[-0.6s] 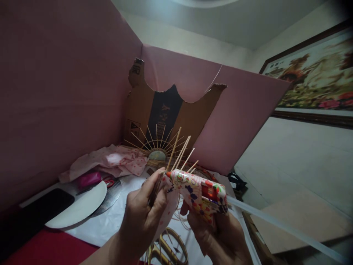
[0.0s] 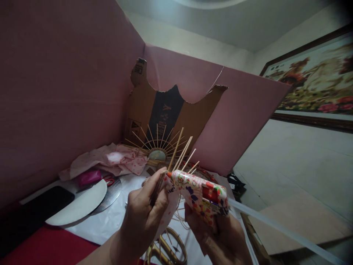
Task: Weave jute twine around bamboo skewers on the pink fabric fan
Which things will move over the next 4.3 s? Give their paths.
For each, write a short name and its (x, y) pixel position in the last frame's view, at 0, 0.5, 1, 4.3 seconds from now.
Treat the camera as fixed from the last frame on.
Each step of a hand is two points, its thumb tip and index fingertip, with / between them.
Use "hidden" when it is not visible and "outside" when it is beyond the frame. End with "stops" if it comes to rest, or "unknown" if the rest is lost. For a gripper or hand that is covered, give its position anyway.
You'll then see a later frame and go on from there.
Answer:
pink fabric fan with bamboo skewers: (168, 206) (167, 206) (167, 206) (131, 170)
floral hot glue gun: (200, 194) (199, 194) (198, 191) (247, 249)
left hand: (165, 187)/(168, 170) (164, 187)/(167, 170) (164, 188)/(167, 170) (128, 156)/(123, 139)
right hand: (189, 219)/(187, 203) (190, 218)/(191, 194) (190, 213)/(186, 201) (187, 161)/(187, 159)

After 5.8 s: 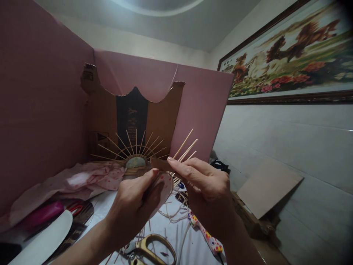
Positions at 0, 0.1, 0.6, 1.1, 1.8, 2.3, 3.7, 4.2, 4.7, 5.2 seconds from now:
pink fabric fan with bamboo skewers: (161, 191) (161, 192) (161, 192) (162, 189) (162, 193) (161, 195) (160, 181) (154, 189) (159, 196) (162, 199)
small brown cardboard piece: (163, 165) (163, 165) (162, 165) (166, 163) (161, 167) (167, 162) (174, 162) (159, 169) (178, 157) (167, 163)
left hand: (159, 184)/(162, 185) (160, 184)/(162, 186) (160, 183)/(161, 186) (161, 187)/(166, 177) (160, 185)/(163, 185) (160, 181)/(163, 171) (157, 181)/(159, 167) (158, 184)/(162, 178) (158, 178)/(161, 165) (161, 183)/(165, 171)
right hand: (184, 171)/(167, 160) (184, 171)/(167, 161) (182, 173)/(166, 162) (184, 173)/(171, 158) (181, 175)/(166, 163) (184, 175)/(171, 157) (192, 178)/(182, 158) (181, 182)/(164, 164) (191, 175)/(188, 154) (181, 177)/(171, 158)

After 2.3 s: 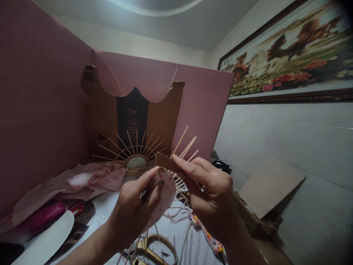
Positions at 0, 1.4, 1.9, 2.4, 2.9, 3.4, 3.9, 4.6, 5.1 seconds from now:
pink fabric fan with bamboo skewers: (162, 196) (160, 182) (155, 189) (160, 197) (163, 199) (163, 201) stops
small brown cardboard piece: (168, 163) (174, 162) (160, 170) (179, 157) (168, 163) (168, 162) (170, 161) (165, 166) (165, 166)
right hand: (184, 175)/(172, 157) (193, 178)/(183, 158) (182, 182)/(165, 165) (192, 175)/(189, 154) (182, 177)/(172, 158) (181, 175)/(171, 159) (183, 174)/(173, 157) (181, 180)/(170, 161) (181, 180)/(170, 162)

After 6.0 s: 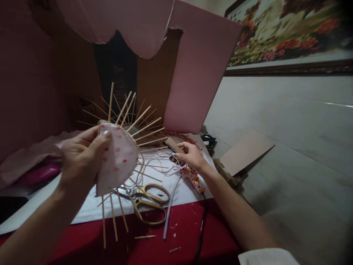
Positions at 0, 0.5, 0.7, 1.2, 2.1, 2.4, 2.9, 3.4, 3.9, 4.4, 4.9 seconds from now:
pink fabric fan with bamboo skewers: (116, 158) (125, 188) (129, 189) (126, 192) (128, 189) (128, 191) (128, 190) stops
left hand: (112, 133)/(116, 129) (127, 158)/(133, 156) (132, 162)/(140, 156) (130, 164)/(139, 155) (132, 166)/(139, 156) (130, 168)/(139, 157) (132, 169)/(140, 157) (131, 170)/(138, 155) (131, 170)/(138, 156) (129, 172)/(134, 153) (130, 173)/(137, 155)
right hand: (174, 155)/(173, 148) (177, 127)/(171, 120) (139, 162)/(129, 156) (139, 165)/(121, 159) (142, 160)/(128, 154) (139, 163)/(122, 159) (142, 159)/(128, 149) (139, 162)/(126, 152) (144, 157)/(129, 157) (141, 164)/(121, 150) (135, 160)/(117, 147)

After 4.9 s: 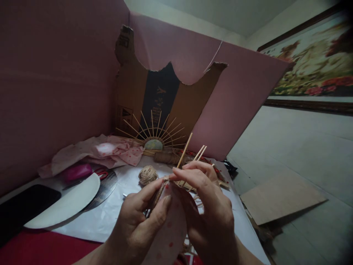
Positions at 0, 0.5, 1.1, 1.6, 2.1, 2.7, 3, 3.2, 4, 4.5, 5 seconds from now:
right hand: (182, 190)/(174, 173) (182, 189)/(172, 176) (180, 194)/(167, 180) (179, 193)/(168, 181) (182, 194)/(170, 180) (186, 194)/(169, 187) (186, 193)/(170, 193) (185, 193)/(172, 188) (186, 194)/(169, 187) (189, 203)/(170, 191) (186, 206)/(169, 196)

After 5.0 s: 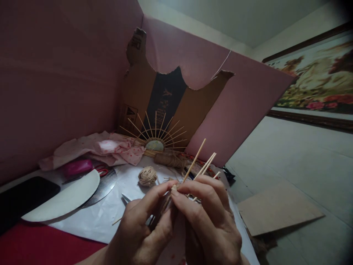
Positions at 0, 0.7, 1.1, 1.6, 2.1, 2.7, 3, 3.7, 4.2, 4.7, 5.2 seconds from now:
left hand: (170, 213)/(176, 184) (173, 211)/(182, 184) (173, 211)/(183, 181) stops
right hand: (190, 211)/(174, 200) (192, 215)/(177, 195) (191, 213)/(175, 192) (194, 214)/(177, 193) (197, 209)/(188, 191) (192, 209)/(180, 190) (196, 213)/(177, 195) (192, 210)/(177, 198) (190, 203)/(178, 198) (189, 198)/(179, 201) (189, 204)/(180, 203)

